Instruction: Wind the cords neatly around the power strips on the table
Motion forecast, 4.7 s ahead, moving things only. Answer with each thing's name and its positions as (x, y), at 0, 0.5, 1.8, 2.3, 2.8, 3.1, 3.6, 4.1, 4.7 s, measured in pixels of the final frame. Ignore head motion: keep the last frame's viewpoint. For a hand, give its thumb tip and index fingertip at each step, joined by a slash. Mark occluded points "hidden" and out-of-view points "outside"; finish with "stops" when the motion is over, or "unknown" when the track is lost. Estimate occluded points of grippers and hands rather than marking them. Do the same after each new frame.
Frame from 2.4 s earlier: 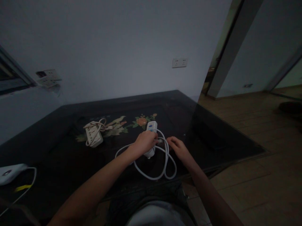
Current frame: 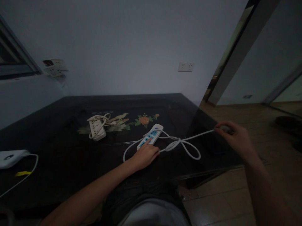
white power strip with blue sockets and cord: (150, 137) (151, 137) (149, 139) (147, 141) (144, 143) (148, 141) stops
left hand: (159, 153)/(159, 155) (158, 151)/(159, 152) (158, 155)/(158, 154) (147, 128)/(150, 123) unknown
right hand: (215, 128)/(215, 128) (226, 117)/(227, 116) (222, 61)/(235, 49) (149, 85)/(150, 78) (141, 102)/(132, 97) (156, 112)/(154, 108) (160, 126)/(158, 127) (165, 126)/(163, 127) (157, 145)/(145, 136)

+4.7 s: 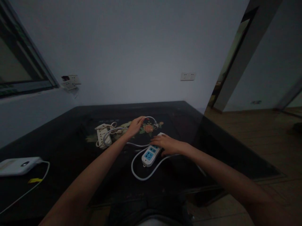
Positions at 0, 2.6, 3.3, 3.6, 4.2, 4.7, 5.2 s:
white power strip with blue sockets and cord: (154, 149) (261, 116) (163, 163) (163, 165) (166, 163) (165, 169) (165, 163)
left hand: (145, 117)/(148, 120) (131, 121)/(131, 118) (115, 105)/(114, 99) (124, 87)/(122, 80) (135, 97)/(142, 98) (107, 103)/(118, 112) unknown

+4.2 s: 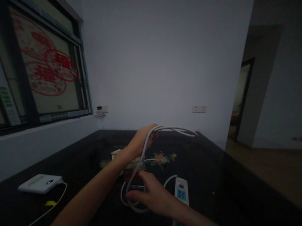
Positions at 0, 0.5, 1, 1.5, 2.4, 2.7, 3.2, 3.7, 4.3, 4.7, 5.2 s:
white power strip with blue sockets and cord: (182, 201) (182, 206) (181, 210) (181, 210) (181, 209) (182, 208) (182, 209) (182, 210) (177, 194) (165, 182) (157, 172)
left hand: (154, 132)/(160, 133) (135, 137)/(140, 144) unknown
right hand: (126, 199)/(126, 178) (181, 130)/(179, 133) (182, 126)/(183, 126) (175, 148)/(176, 146) (174, 156)/(171, 154) (180, 152)/(176, 151) (182, 163)/(176, 160) (182, 175)/(182, 176) (174, 162)/(174, 164) (170, 166)/(169, 161) (165, 170)/(160, 165)

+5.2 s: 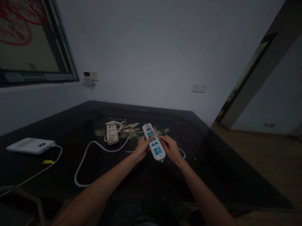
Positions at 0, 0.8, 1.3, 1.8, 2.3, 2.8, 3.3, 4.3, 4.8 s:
white power strip with blue sockets and cord: (154, 142) (151, 140) (155, 147) (157, 153) (151, 151) (150, 150) (152, 154) (150, 150) (158, 139)
left hand: (154, 136)/(153, 135) (154, 135)/(154, 130) (159, 147)/(162, 137) (161, 147)/(164, 146) (156, 137)/(161, 145) (155, 138)/(161, 145) (158, 141)/(163, 144) (156, 137)/(160, 134) (150, 131)/(152, 132)
right hand: (161, 141)/(156, 136) (161, 143)/(159, 142) (172, 134)/(168, 126) (170, 136)/(169, 140) (160, 136)/(160, 134) (158, 144)/(152, 142) (163, 149)/(155, 144) (154, 141)/(148, 139) (165, 134)/(162, 133)

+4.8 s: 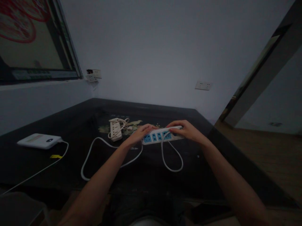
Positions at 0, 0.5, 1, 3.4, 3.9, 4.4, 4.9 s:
white power strip with blue sockets and cord: (162, 136) (164, 133) (167, 140) (164, 129) (163, 131) stops
left hand: (154, 128)/(156, 130) (154, 128)/(152, 122) (160, 133)/(156, 126) (155, 131)/(151, 129) (154, 135)/(151, 128) stops
right hand: (169, 131)/(166, 130) (174, 134)/(170, 132) (170, 143)/(167, 139) (178, 135)/(179, 128) (177, 136)/(178, 130) (176, 137)/(177, 132) (175, 138)/(175, 130)

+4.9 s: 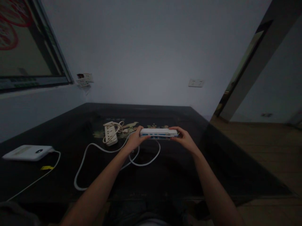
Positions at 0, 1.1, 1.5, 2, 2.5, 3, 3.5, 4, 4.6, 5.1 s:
white power strip with blue sockets and cord: (159, 133) (158, 140) (158, 140) (163, 137) (160, 150) (164, 141) (163, 144) (163, 144) (162, 144) (163, 150)
left hand: (150, 136)/(145, 131) (155, 141)/(152, 132) (155, 139)/(152, 133) (151, 133)/(150, 131) (158, 133)/(150, 136) (146, 130)/(157, 129) (160, 154)/(159, 134) (159, 154)/(156, 134) (159, 153)/(157, 133) (159, 161)/(161, 140)
right hand: (170, 138)/(170, 130) (160, 143)/(161, 141) (160, 141)/(164, 142) (165, 137)/(169, 140) (162, 150)/(167, 147) (169, 139)/(168, 142) (167, 140)/(167, 147) (173, 133)/(166, 146) (171, 135)/(161, 141) (170, 144)/(162, 143)

